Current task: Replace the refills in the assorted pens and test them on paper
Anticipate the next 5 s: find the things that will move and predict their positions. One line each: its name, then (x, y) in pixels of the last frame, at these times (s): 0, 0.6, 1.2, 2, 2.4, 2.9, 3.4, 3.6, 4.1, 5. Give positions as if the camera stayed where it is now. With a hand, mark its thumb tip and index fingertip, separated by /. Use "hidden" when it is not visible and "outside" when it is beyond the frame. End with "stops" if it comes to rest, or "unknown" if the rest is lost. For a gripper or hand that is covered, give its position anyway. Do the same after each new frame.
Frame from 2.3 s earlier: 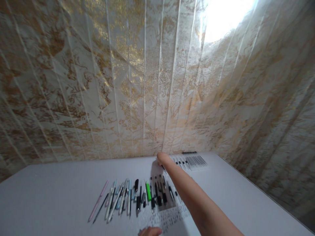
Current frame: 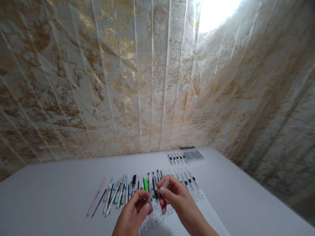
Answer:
clear pen with black end: hidden (144, 201) (145, 199) (147, 204) (146, 204) (147, 205) (148, 205) (147, 206) (147, 208) (160, 211)
right hand: (159, 189)/(159, 189) (160, 187)/(157, 187) (156, 191)/(157, 192) (156, 196)/(161, 206) (155, 196)/(161, 205) (157, 191)/(165, 210) (155, 195)/(162, 209) (156, 192)/(165, 212) (154, 194)/(163, 209) (164, 187)/(168, 195)

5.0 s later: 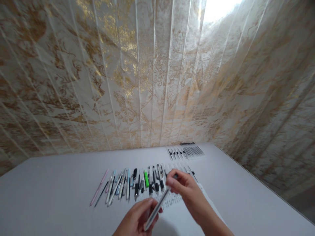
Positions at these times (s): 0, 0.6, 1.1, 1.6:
clear pen with black end: (160, 202) (184, 200) (181, 208) (181, 208)
clear pen cap: hidden (146, 209) (153, 215) (152, 215)
right hand: (165, 180)/(169, 187) (169, 200)/(167, 205) (168, 209)/(170, 215) (167, 210)/(171, 216)

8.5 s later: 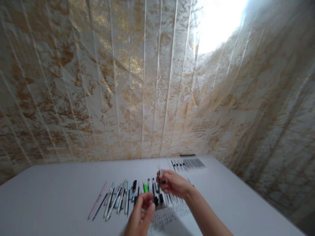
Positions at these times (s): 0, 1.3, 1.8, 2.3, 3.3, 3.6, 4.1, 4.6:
clear pen with black end: (159, 178) (158, 196) (143, 184) (152, 194) (157, 191) (158, 192) (158, 194) (159, 197)
black ink refill: (148, 199) (155, 169) hidden hidden hidden hidden hidden hidden
left hand: (153, 202)/(153, 198) (158, 173)/(159, 176) (145, 165)/(149, 170) (163, 181)/(162, 185) (161, 191)/(161, 202) (160, 195)/(163, 201) (156, 198)/(161, 202) (157, 197)/(161, 203)
right hand: (156, 172)/(159, 177) (156, 181)/(152, 192) (165, 177)/(157, 178) (160, 180)/(152, 180) (164, 185)/(160, 185) (164, 193)/(162, 191) (164, 196)/(159, 195) (160, 188)/(167, 206)

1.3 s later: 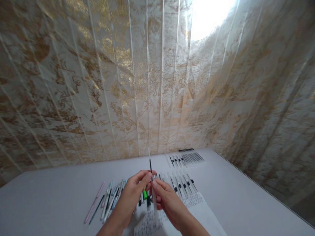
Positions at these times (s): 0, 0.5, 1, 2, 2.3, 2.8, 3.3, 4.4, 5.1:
clear pen with black end: (154, 197) (138, 185) (148, 194) (154, 191) (155, 192) (155, 194) (156, 196) (151, 199) (148, 205)
left hand: (153, 173)/(155, 175) (139, 165)/(144, 170) (159, 180)/(158, 184) (158, 191)/(157, 202) (156, 195)/(160, 200) (152, 198)/(158, 202) (154, 197)/(159, 202) (153, 201)/(154, 218) (152, 211)/(153, 227)
right hand: (152, 181)/(149, 192) (160, 176)/(153, 177) (155, 180)/(148, 179) (159, 185)/(156, 184) (160, 192)/(158, 191) (160, 196)/(155, 195) (157, 187)/(164, 206) (154, 196)/(158, 211) (157, 203)/(156, 209)

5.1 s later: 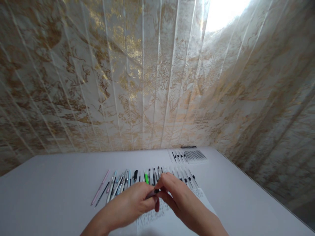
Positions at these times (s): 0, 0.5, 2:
left hand: (156, 199)/(156, 213) (158, 197)/(158, 212) (159, 193)/(161, 202)
right hand: (161, 192)/(160, 198) (155, 187)/(158, 193) (158, 181)/(163, 193)

